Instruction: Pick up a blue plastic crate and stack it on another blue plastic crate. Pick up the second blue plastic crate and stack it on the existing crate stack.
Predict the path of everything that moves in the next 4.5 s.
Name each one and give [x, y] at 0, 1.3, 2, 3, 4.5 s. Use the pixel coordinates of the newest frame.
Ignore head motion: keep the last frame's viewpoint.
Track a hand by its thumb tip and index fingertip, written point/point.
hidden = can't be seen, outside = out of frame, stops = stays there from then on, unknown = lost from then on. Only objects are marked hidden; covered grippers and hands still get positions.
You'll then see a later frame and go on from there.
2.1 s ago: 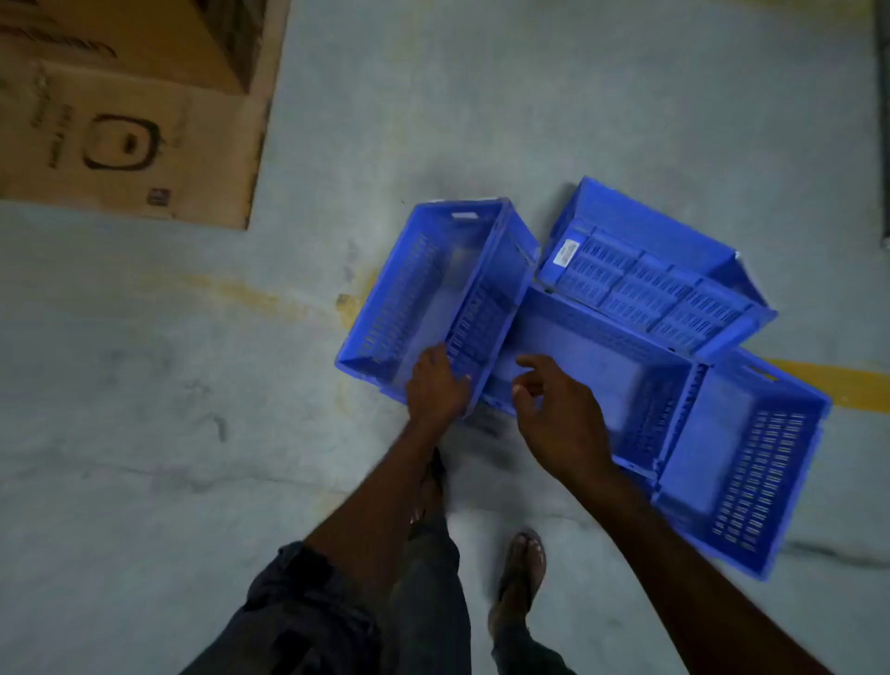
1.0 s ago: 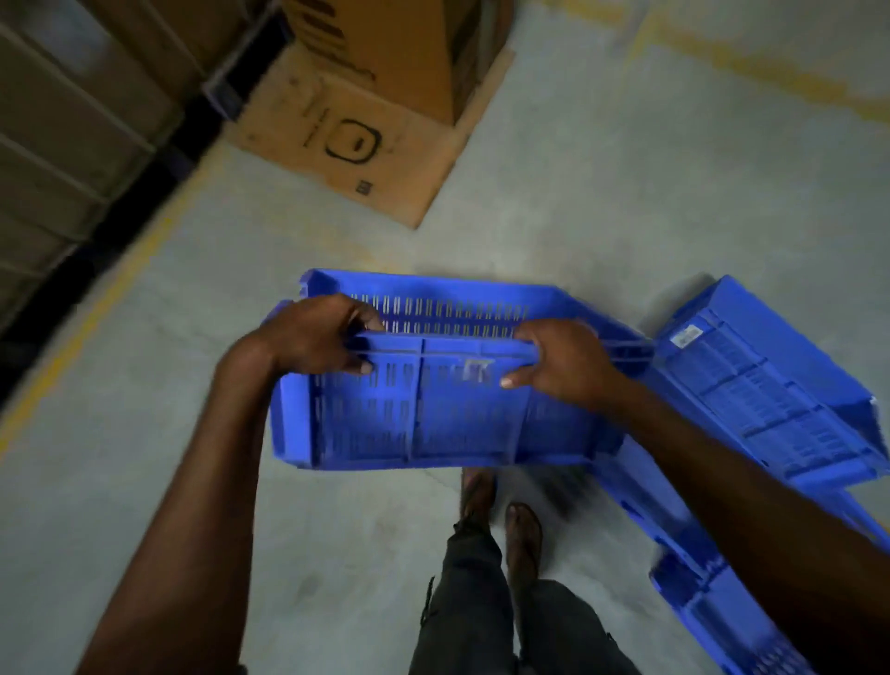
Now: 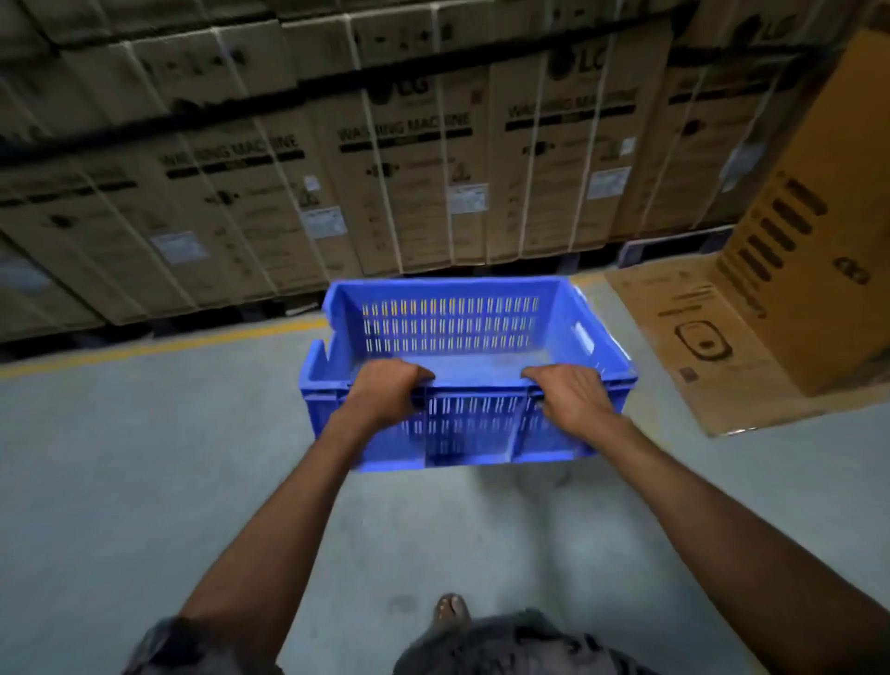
blue plastic crate with broken handle: [466, 370] [449, 322] [450, 317] stops
left hand: [417, 405]/[420, 385] [435, 351]/[430, 349] [435, 341]/[429, 338] [435, 342]/[428, 339] [476, 278]/[470, 257]
right hand: [541, 400]/[517, 377] [481, 343]/[477, 339] [477, 333]/[476, 328] [477, 333]/[477, 329] [519, 306]/[530, 288]

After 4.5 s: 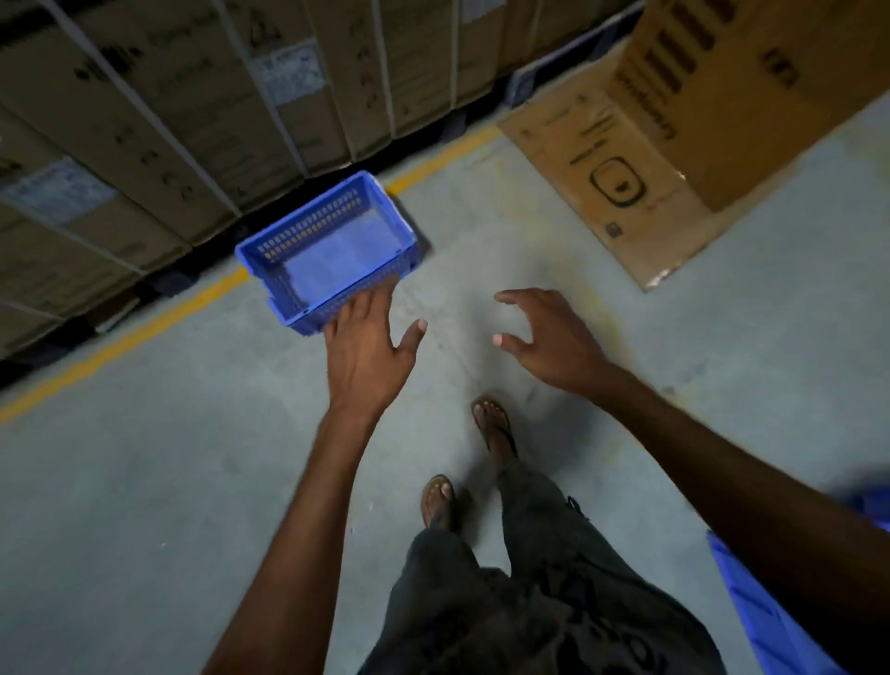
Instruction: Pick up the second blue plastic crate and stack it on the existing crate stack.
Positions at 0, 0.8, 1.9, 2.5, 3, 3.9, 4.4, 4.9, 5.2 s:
blue plastic crate with white edge: hidden outside outside outside outside outside [553, 438] [394, 303] [335, 238]
left hand: [420, 321]/[390, 278] outside outside outside outside outside [592, 524]/[557, 492] [389, 311]/[367, 309] [319, 243]/[311, 234]
right hand: [499, 336]/[501, 295] outside outside outside outside outside [653, 481]/[643, 431] [448, 284]/[437, 261] [359, 224]/[362, 214]

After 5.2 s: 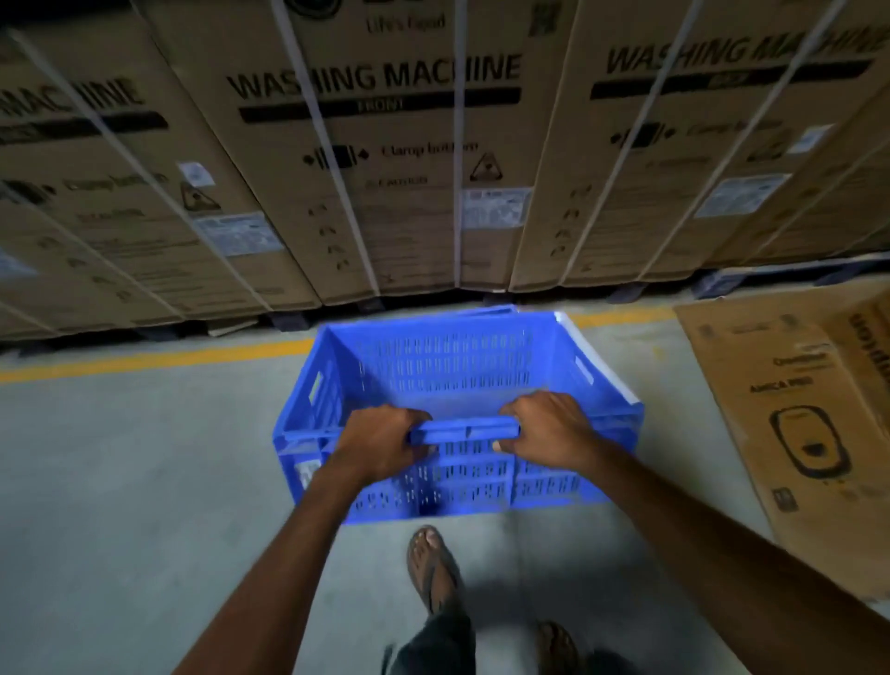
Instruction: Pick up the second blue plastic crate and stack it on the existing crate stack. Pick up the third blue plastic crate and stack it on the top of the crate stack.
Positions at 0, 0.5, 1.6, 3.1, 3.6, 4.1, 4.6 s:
blue plastic crate with white edge: [456, 415] [438, 328] [438, 344] [462, 404] stops
left hand: [435, 447]/[432, 421] [425, 365]/[419, 353] [402, 417]/[403, 393] outside unknown
right hand: [495, 444]/[503, 425] [465, 360]/[468, 347] [491, 403]/[480, 386] outside unknown

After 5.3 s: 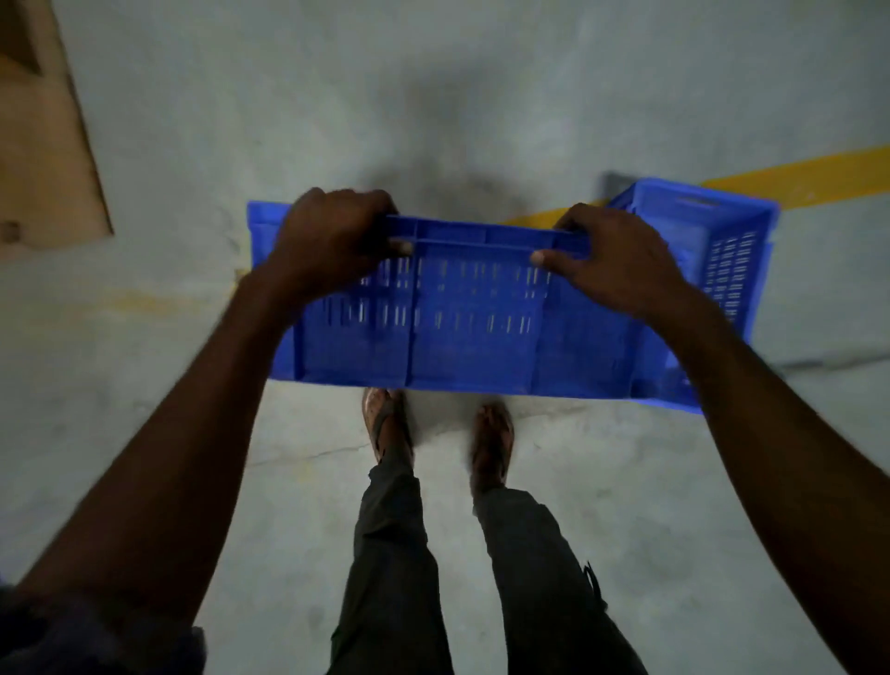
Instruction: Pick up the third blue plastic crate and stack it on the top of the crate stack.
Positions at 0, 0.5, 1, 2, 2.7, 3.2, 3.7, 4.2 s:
blue slotted plastic crate: [459, 303] [87, 527] outside outside outside outside outside outside
right hand: [537, 259]/[560, 232] [52, 633]/outside unknown

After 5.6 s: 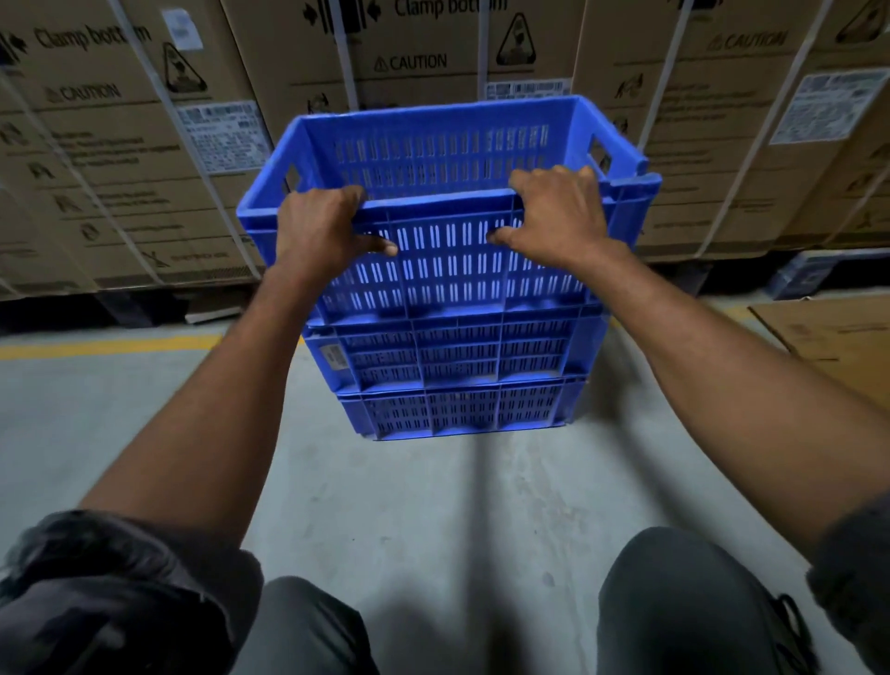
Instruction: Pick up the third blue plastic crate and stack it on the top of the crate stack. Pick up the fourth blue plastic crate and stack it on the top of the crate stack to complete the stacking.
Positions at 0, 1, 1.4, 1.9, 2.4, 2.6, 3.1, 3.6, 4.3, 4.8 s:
left hand: [399, 249]/[348, 224] [420, 396]/[417, 395] [459, 386]/[460, 401] [459, 384]/[456, 395] [455, 351]/[451, 360] [504, 310]/[488, 290] unknown
right hand: [487, 236]/[521, 203] [505, 387]/[509, 383] [493, 368]/[506, 385] [497, 374]/[505, 389] [496, 376]/[497, 359] [562, 361]/[555, 326] unknown

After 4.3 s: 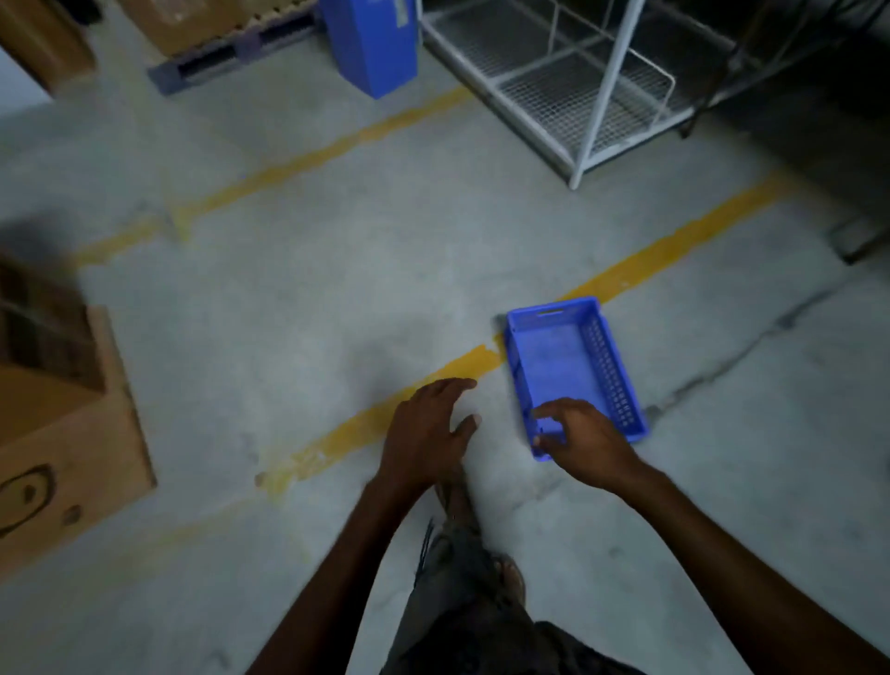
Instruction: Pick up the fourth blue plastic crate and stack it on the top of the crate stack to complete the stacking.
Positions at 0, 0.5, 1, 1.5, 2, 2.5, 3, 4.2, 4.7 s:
blue plastic crate with chipped rim: [573, 373] [573, 373] [580, 377] [547, 395] [467, 332] [53, 553] outside hidden outside
left hand: [476, 417]/[473, 381] [512, 359]/[511, 344] [521, 393]/[520, 373] [535, 342]/[527, 313] [461, 435]/[461, 406] outside unknown
right hand: [535, 442]/[532, 418] [534, 393]/[535, 392] [540, 422]/[541, 411] [603, 382]/[593, 370] [597, 358]/[558, 342] [298, 632]/[259, 633] outside unknown

